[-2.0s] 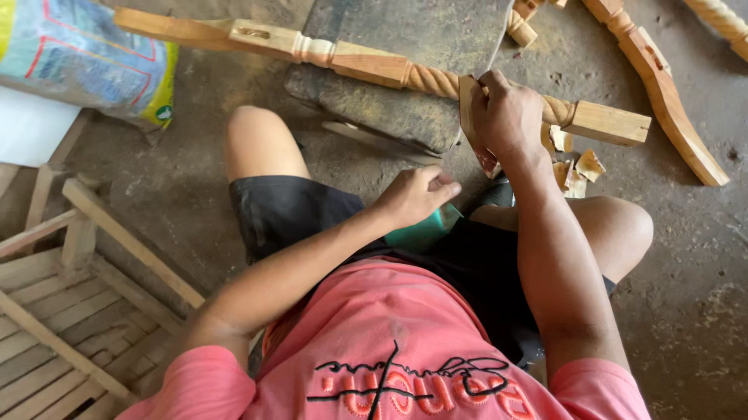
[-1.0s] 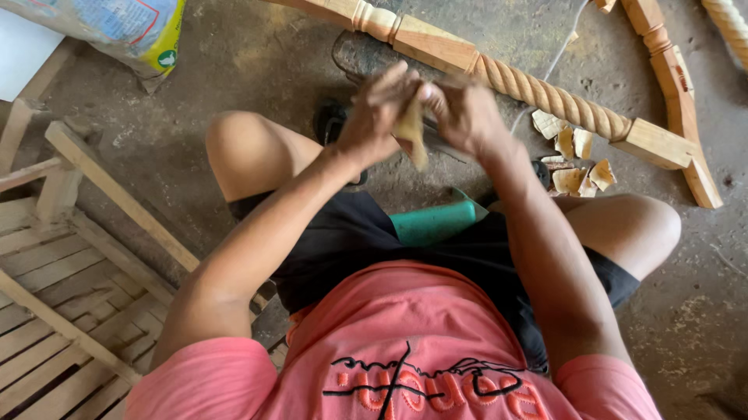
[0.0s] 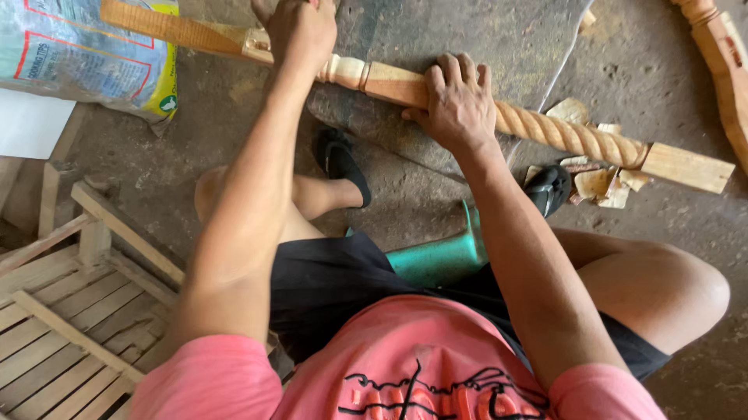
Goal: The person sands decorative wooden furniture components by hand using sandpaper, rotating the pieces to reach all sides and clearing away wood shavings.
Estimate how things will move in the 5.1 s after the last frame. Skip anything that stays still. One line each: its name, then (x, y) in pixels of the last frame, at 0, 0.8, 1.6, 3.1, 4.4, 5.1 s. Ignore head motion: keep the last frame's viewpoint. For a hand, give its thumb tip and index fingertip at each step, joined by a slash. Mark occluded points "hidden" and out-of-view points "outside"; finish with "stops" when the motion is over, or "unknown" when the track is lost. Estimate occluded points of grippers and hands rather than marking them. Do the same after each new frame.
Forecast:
carved wooden chair leg with spiral section: (415, 90) (415, 88) (416, 95) (416, 89) (424, 92) (417, 63)
worn folded red sandpaper: hidden hidden hidden hidden (443, 91) (609, 89)
left hand: (340, 24)/(348, 26) (362, 53)/(365, 63) (361, 72)/(356, 56) (308, 72)/(314, 60) (453, 99)/(459, 88) (604, 100)/(599, 102)
right hand: (404, 113)/(433, 71) (405, 110)/(440, 70) (408, 117)/(439, 75) (409, 113)/(444, 69) (464, 124)/(489, 74) (618, 180)/(644, 176)

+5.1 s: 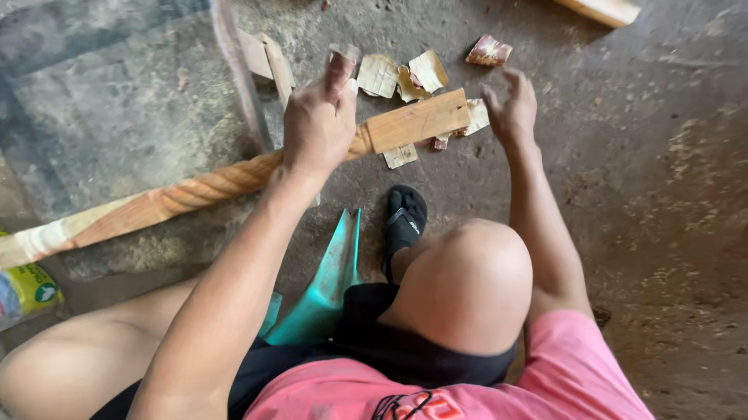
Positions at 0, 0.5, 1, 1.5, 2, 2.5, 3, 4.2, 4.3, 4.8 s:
worn folded red sandpaper: (341, 68) (346, 55) (401, 170) (375, 161) (384, 130) (393, 99) hidden hidden hidden hidden
rectangular red sandpaper piece: hidden hidden hidden hidden (472, 99) hidden hidden (502, 83) stops
round red sanding disc: (378, 76) (378, 76) (378, 76) (378, 76) (378, 76) (378, 76) (378, 76) (378, 76) (378, 76) (440, 121)
small cracked maroon sandpaper scrap: (489, 51) (489, 51) (483, 64) (474, 109) stops
left hand: (344, 84)/(347, 84) (363, 58)/(362, 55) (367, 192)/(373, 175) (380, 159)/(374, 160) (399, 140)/(395, 138) (390, 139)/(388, 145) (397, 136)/(395, 147) (384, 139)/(387, 155) (381, 144)/(383, 158) (413, 139)/(403, 141)
right hand: (485, 93)/(508, 71) (494, 77)/(494, 81) (482, 82)/(480, 83) (395, 166)/(408, 135) (456, 115)/(446, 122) (421, 97)/(411, 68) (460, 111)/(458, 107) (380, 95)/(400, 55) (370, 93)/(382, 38) (450, 125)/(444, 129)

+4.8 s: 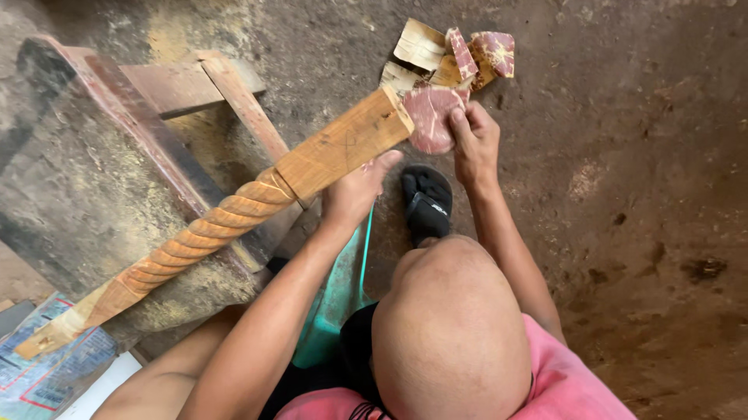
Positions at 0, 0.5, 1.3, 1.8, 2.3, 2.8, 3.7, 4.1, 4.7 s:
carved wooden chair leg with spiral section: (119, 292) (119, 292) (119, 292) (119, 292) (119, 292) (119, 292) (119, 292) (195, 313) (193, 316)
worn folded red sandpaper: hidden (421, 139) (407, 151) (396, 223) outside hidden hidden hidden hidden
rectangular red sandpaper piece: (464, 91) (464, 91) (500, 106) (537, 320) outside outside (216, 399) (179, 345) (185, 343)
round red sanding disc: (430, 119) (435, 150) (459, 120) stops
left hand: (393, 159)/(386, 160) (414, 155)/(413, 152) (402, 162)/(408, 151) (373, 253)/(390, 242) outside (236, 404)/(249, 390) (218, 293)/(231, 280) (182, 226)/(137, 223) (184, 241)/(174, 242)
right hand: (454, 111)/(449, 116) (460, 123)/(447, 126) (512, 74)/(501, 81) (582, 178)/(574, 184) outside outside (273, 322)/(256, 312) (209, 282)/(208, 254) (240, 271)/(230, 250)

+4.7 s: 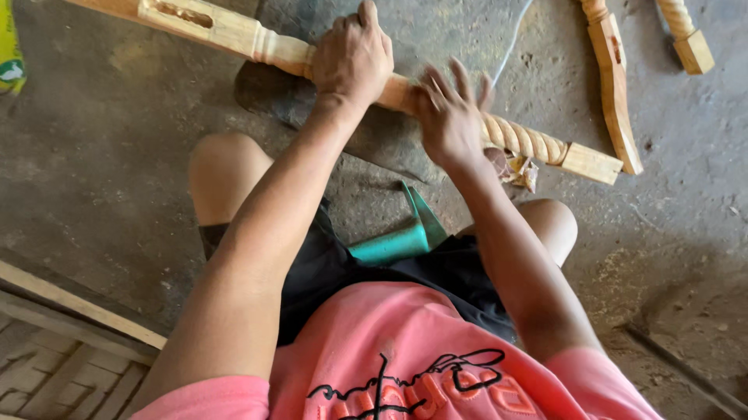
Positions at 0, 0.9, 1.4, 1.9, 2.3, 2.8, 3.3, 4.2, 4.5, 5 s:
carved wooden chair leg with spiral section: (380, 86) (385, 85) (404, 88) (402, 89) (404, 94) (399, 94) (393, 85) stops
rectangular red sandpaper piece: (429, 98) (445, 108) (455, 126) (436, 97) (438, 98) (451, 133) (428, 74) (439, 134) (444, 135) (416, 93)
left hand: (378, 26)/(366, 14) (379, 18)/(369, 13) (398, 23)/(386, 17) (397, 28)/(382, 19) (406, 36)/(392, 29) (399, 34)/(386, 36) (400, 29)/(386, 23) (397, 29)/(383, 24) (394, 27)/(380, 28) (397, 23)/(383, 21)
right hand: (432, 104)/(428, 83) (440, 123)/(443, 93) (450, 128)/(468, 84) (430, 111)/(450, 67) (444, 109)/(449, 65) (446, 135)/(449, 92) (421, 96)/(428, 65) (433, 135)/(448, 85) (421, 116)/(429, 73) (408, 112)/(423, 69)

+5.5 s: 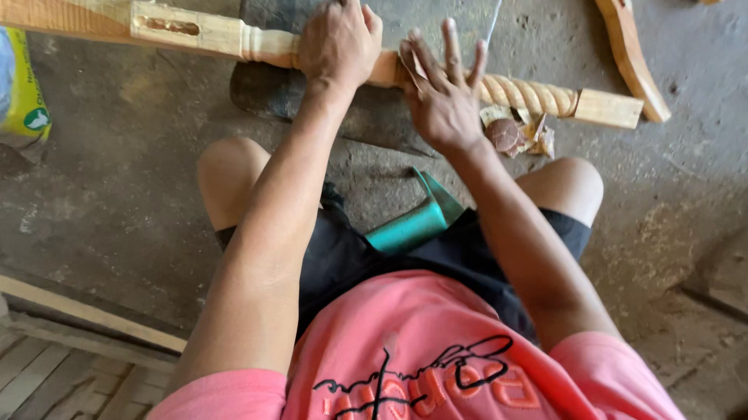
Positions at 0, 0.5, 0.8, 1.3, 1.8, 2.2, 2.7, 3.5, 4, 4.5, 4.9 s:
carved wooden chair leg with spiral section: (368, 65) (368, 78) (364, 59) (369, 53) (365, 51) (368, 52) (368, 54) (367, 50) (371, 59) (364, 56) (357, 36)
rectangular red sandpaper piece: (410, 70) (447, 114) (432, 98) (415, 78) (399, 38) (409, 58) (450, 102) (463, 71) (418, 55) (434, 66) (655, 153)
left hand: (366, 4)/(351, 4) (361, 21)/(349, 21) (355, 1)/outside outside/(349, 12) outside outside outside outside/(348, 2) outside outside (516, 71)/(492, 29)
right hand: (414, 85)/(408, 49) (424, 77)/(417, 37) (428, 98)/(426, 61) (410, 89)/(416, 52) (399, 42)/(395, 27) (414, 67)/(408, 37) (453, 101)/(444, 69) (448, 81)/(430, 59) (425, 61)/(415, 42) (428, 73)/(430, 40) (710, 167)/(691, 168)

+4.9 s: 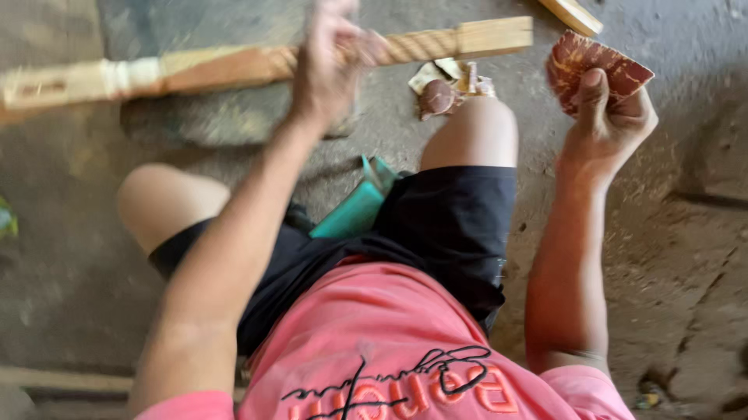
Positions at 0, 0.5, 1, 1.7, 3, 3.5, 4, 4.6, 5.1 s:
carved wooden chair leg with spiral section: (240, 68) (240, 68) (240, 68) (240, 68) (240, 68) (240, 68) (242, 92) (250, 109) (244, 92)
worn folded red sandpaper: hidden (582, 28) outside (519, 155) (353, 192) (352, 185) hidden hidden hidden
rectangular red sandpaper piece: (594, 72) (502, 123) (454, 149) (454, 149) hidden hidden hidden hidden hidden
red sandpaper with printed tan backing: hidden hidden (455, 96) (520, 90) (372, 169) (358, 146) (322, 53) (378, 83) (354, 67)
left hand: (380, 47)/(352, 16) (571, 45)/(581, 24) outside (501, 151)/(532, 124) (348, 189)/(351, 180) (337, 166)/(336, 169) unknown
right hand: (597, 73)/(586, 79) (520, 87)/(520, 95) (418, 71)/(424, 60) (558, 94)/(549, 89) (384, 182)/(379, 172) (345, 193)/(325, 149) (314, 65)/(312, 59) (346, 86)/(335, 73) (345, 87)/(335, 68)

